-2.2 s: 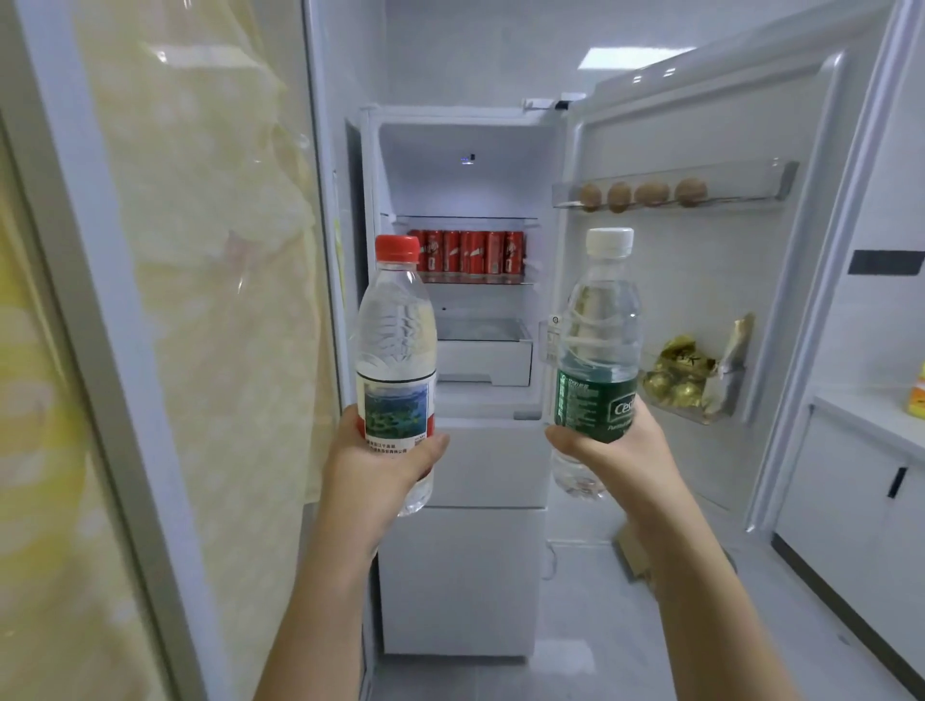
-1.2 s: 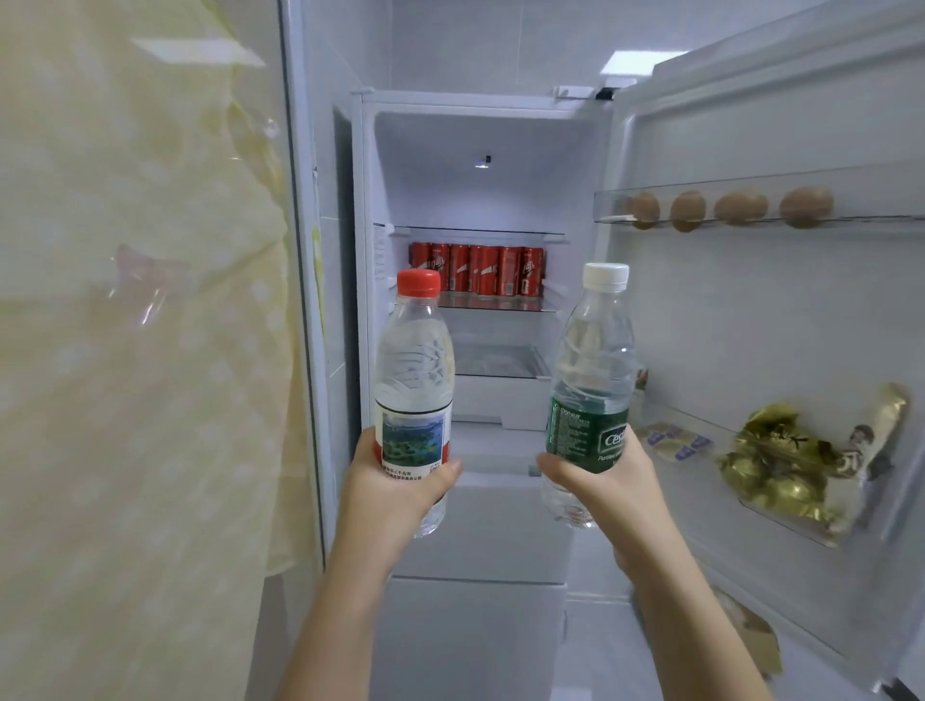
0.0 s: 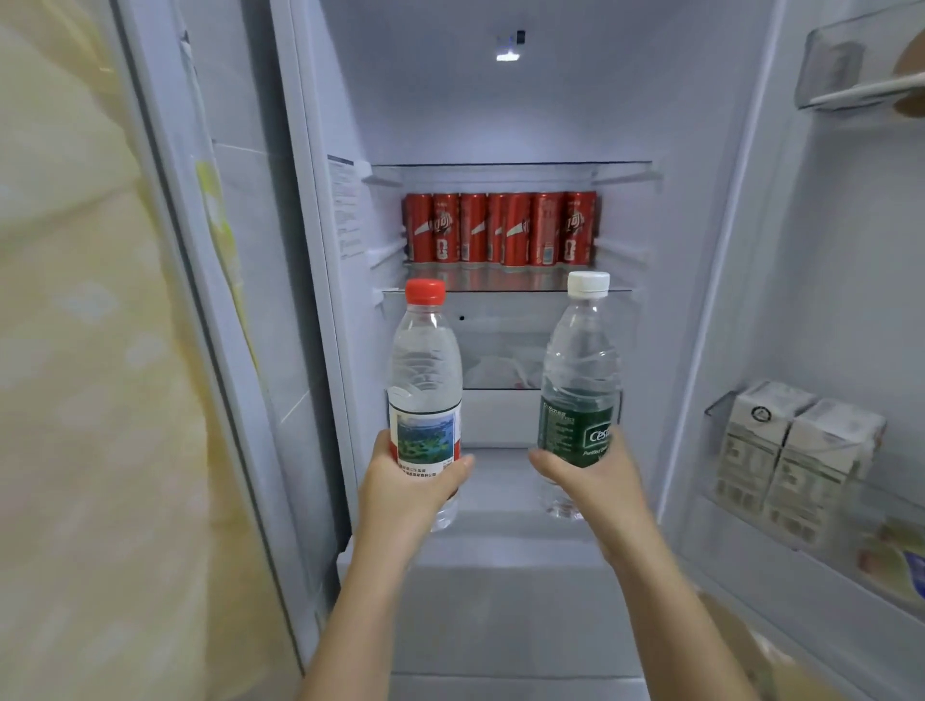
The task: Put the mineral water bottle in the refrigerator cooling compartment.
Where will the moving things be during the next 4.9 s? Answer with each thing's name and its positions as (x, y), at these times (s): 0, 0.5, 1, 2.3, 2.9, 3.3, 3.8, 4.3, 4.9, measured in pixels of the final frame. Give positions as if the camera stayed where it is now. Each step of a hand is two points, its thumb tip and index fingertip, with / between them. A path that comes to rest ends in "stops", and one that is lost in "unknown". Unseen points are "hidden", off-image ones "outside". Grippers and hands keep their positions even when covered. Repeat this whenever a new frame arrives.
red-capped water bottle: (425, 405) (438, 406) (446, 419) (424, 423) (422, 423) (422, 423) (422, 422) (423, 420) (483, 336)
white-capped water bottle with dark green label: (580, 395) (534, 397) (508, 414) (497, 390) (492, 340) (454, 334) stops
left hand: (467, 462)/(431, 440) (473, 437)/(442, 423) (472, 447)/(442, 431) (432, 365)/(428, 363) (433, 364)/(427, 366) (433, 364)/(428, 362) (433, 367)/(425, 370) (447, 408)/(422, 386) (503, 364)/(480, 337)
right hand: (529, 457)/(556, 432) (505, 438)/(529, 415) (481, 450)/(508, 426) (515, 338)/(527, 354) (523, 328)/(532, 340) (458, 344)/(475, 331) (448, 342)/(458, 329) (413, 336)/(427, 355) (473, 290)/(484, 297)

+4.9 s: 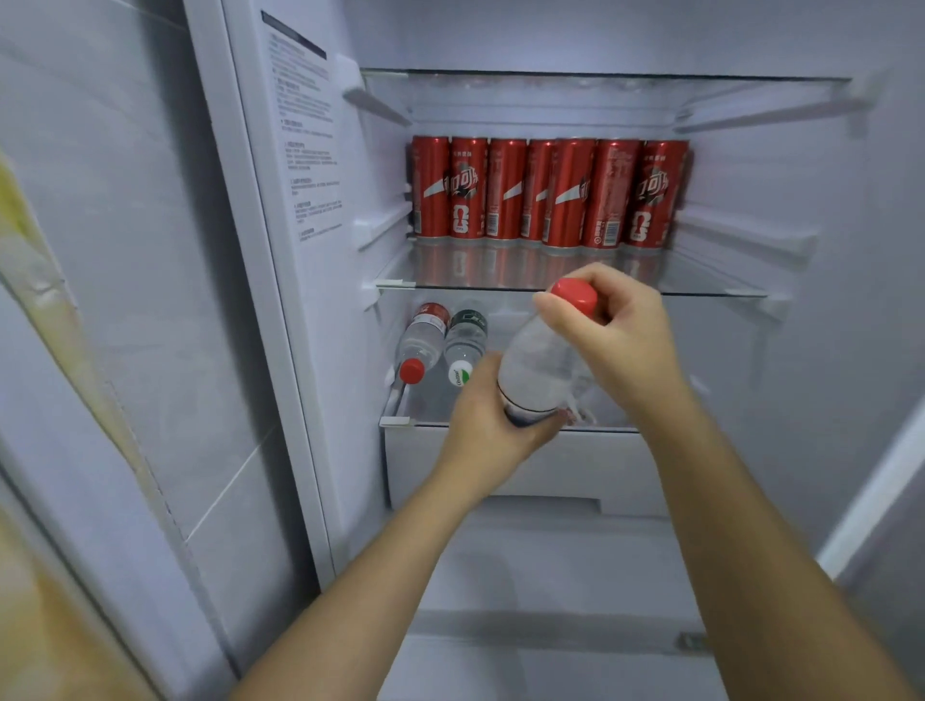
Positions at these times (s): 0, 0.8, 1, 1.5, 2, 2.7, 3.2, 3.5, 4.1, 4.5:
red-capped water bottle: (539, 369) (531, 368) (524, 359) (509, 345) (504, 342) (506, 343) (510, 341) (510, 341) hidden hidden
left hand: (569, 412)/(530, 365) (528, 387)/(517, 328) (482, 382)/(476, 329) (467, 372)/(462, 329) (473, 382)/(470, 332) (475, 378)/(464, 325) (582, 492)/(559, 428) (680, 620)/(655, 536) unknown
right hand: (535, 299)/(551, 309) (546, 377)/(556, 348) (538, 377)/(552, 346) (506, 371)/(525, 346) (506, 334)/(512, 320) (505, 326)/(518, 315) (603, 484)/(631, 444) (711, 628)/(749, 580) unknown

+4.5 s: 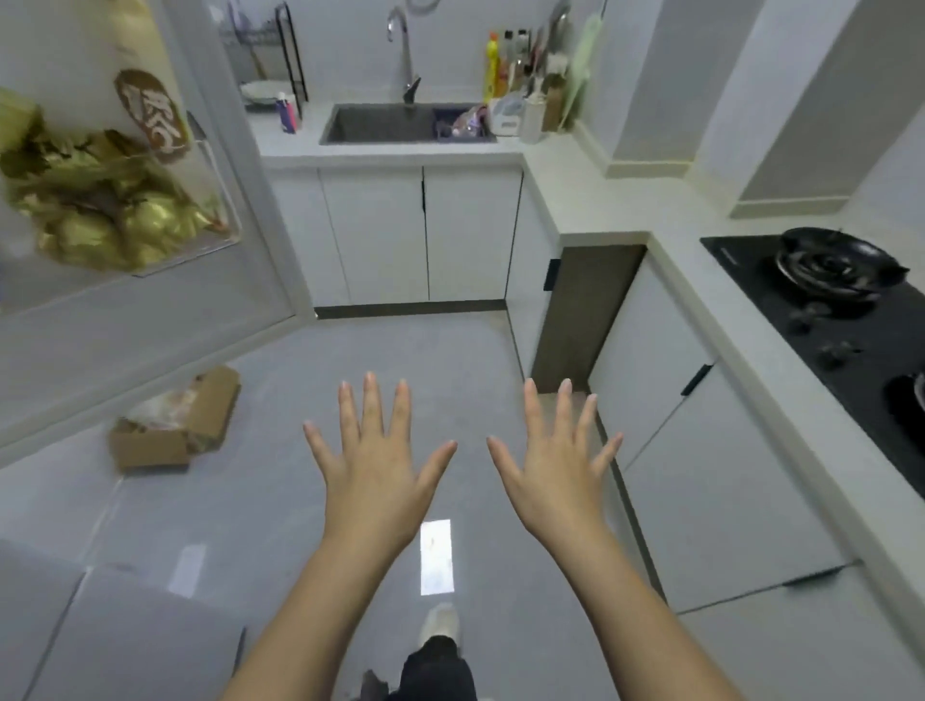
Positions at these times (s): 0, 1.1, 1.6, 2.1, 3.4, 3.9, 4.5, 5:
left hand: (451, 437)/(399, 374) (880, 380)/(850, 330) outside outside outside outside outside outside
right hand: (492, 431)/(536, 374) (908, 427)/outside outside outside outside outside outside outside

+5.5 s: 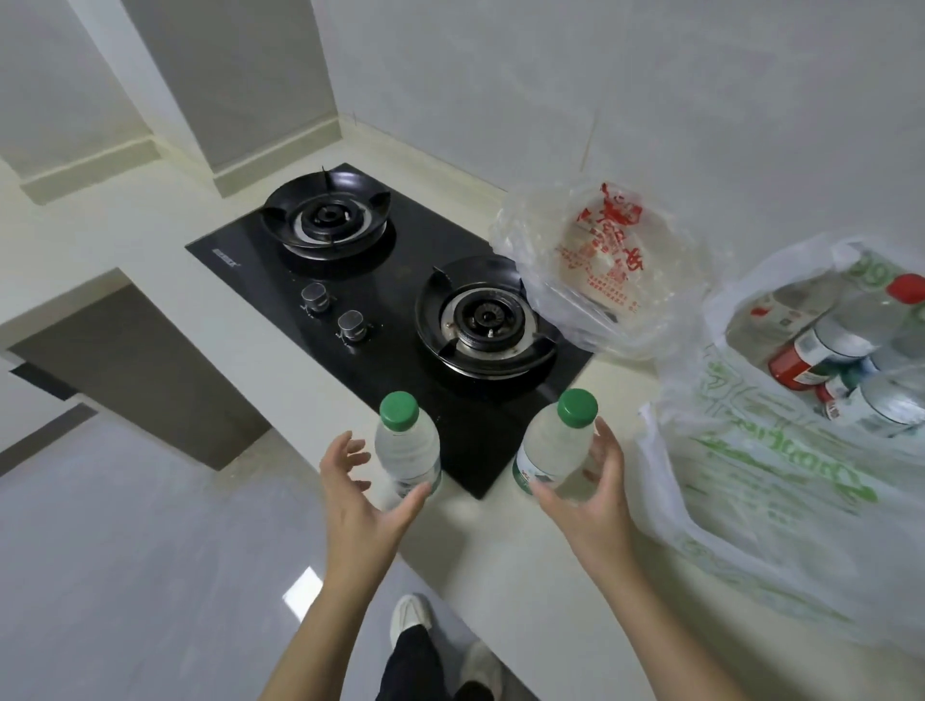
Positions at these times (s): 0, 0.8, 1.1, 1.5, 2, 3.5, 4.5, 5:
green-capped water bottle: (409, 451) (403, 456) (417, 430) (346, 380) (34, 489) hidden hidden hidden
green-capped water bottle: (554, 445) (555, 447) (554, 431) (566, 372) (356, 454) hidden hidden hidden
left hand: (436, 486)/(357, 430) (441, 481)/(416, 466) (445, 484)/(417, 462) (445, 448)/(391, 394) (205, 555)/(114, 483) unknown
right hand: (527, 487)/(587, 420) (511, 471)/(535, 474) (514, 478)/(542, 451) (484, 456)/(518, 399) (336, 502)/(383, 414) unknown

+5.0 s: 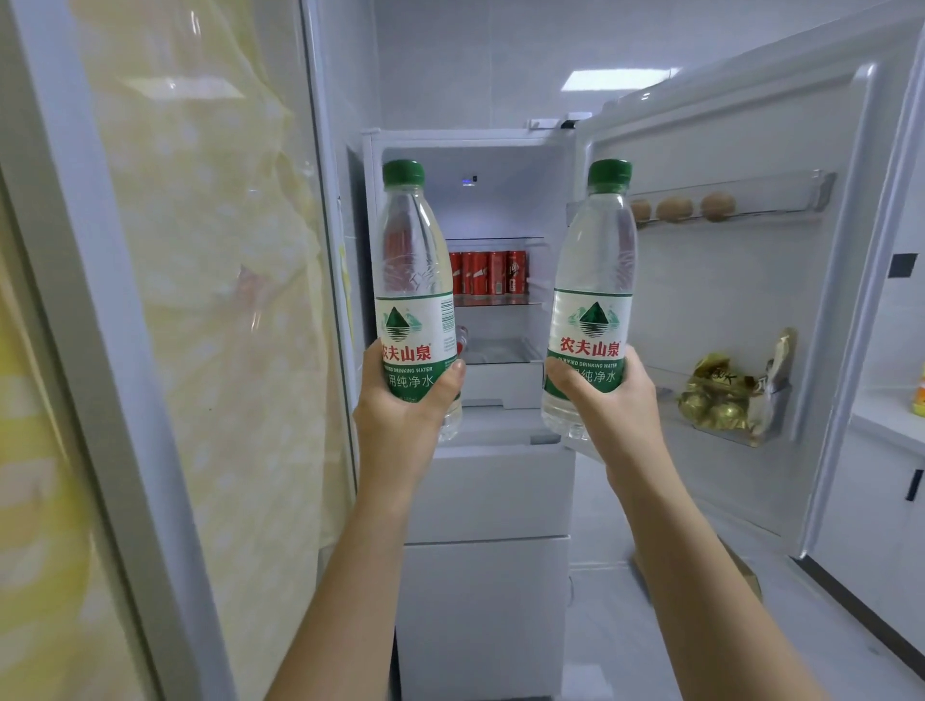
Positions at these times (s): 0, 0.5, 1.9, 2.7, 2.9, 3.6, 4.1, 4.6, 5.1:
green-capped water bottle: (418, 301) (433, 308) (429, 323) (437, 382) stops
green-capped water bottle: (593, 301) (558, 308) (494, 316) (476, 382) (479, 383) (473, 373) (477, 343) (477, 331) (473, 333)
left hand: (459, 365)/(415, 335) (466, 358)/(433, 337) (448, 346)/(428, 337) (451, 401)/(433, 389) (451, 404)/(433, 393) (446, 343)/(438, 335) (444, 346)/(440, 344) stops
right hand: (549, 364)/(574, 343) (528, 355)/(545, 339) (477, 341)/(489, 330) (463, 403)/(475, 390) (465, 405)/(476, 392) (464, 345)/(473, 347) (481, 316)/(490, 322) (482, 328)/(489, 328) (474, 340)/(481, 332)

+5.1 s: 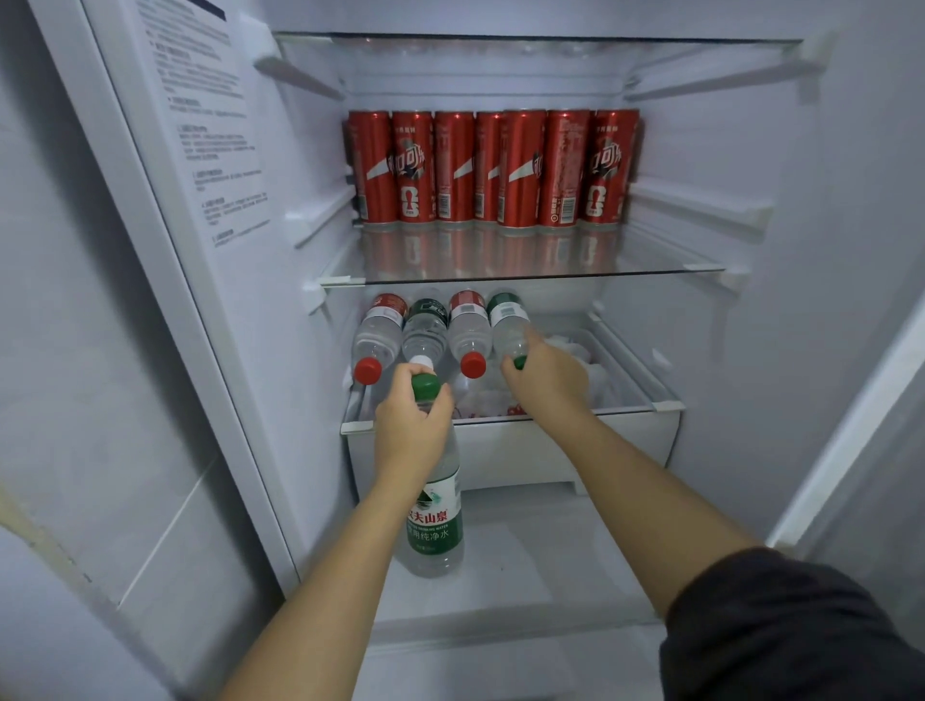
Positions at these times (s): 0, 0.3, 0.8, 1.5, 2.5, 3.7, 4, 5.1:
green-capped water bottle: (432, 483) (431, 479) (432, 496) (599, 360) (589, 356) (552, 324) (555, 325) (641, 382)
left hand: (444, 385)/(433, 377) (446, 386)/(435, 378) (467, 476)/(435, 442) (626, 395)/(596, 337) (524, 372)/(522, 319) (490, 375)/(483, 322) (493, 347)/(477, 314) outside
right hand: (514, 348)/(529, 324) (506, 344)/(525, 323) (388, 380)/(424, 401) (594, 267)/(634, 298) (605, 376)/(613, 344) (527, 313)/(539, 300) (533, 311)/(543, 302) outside

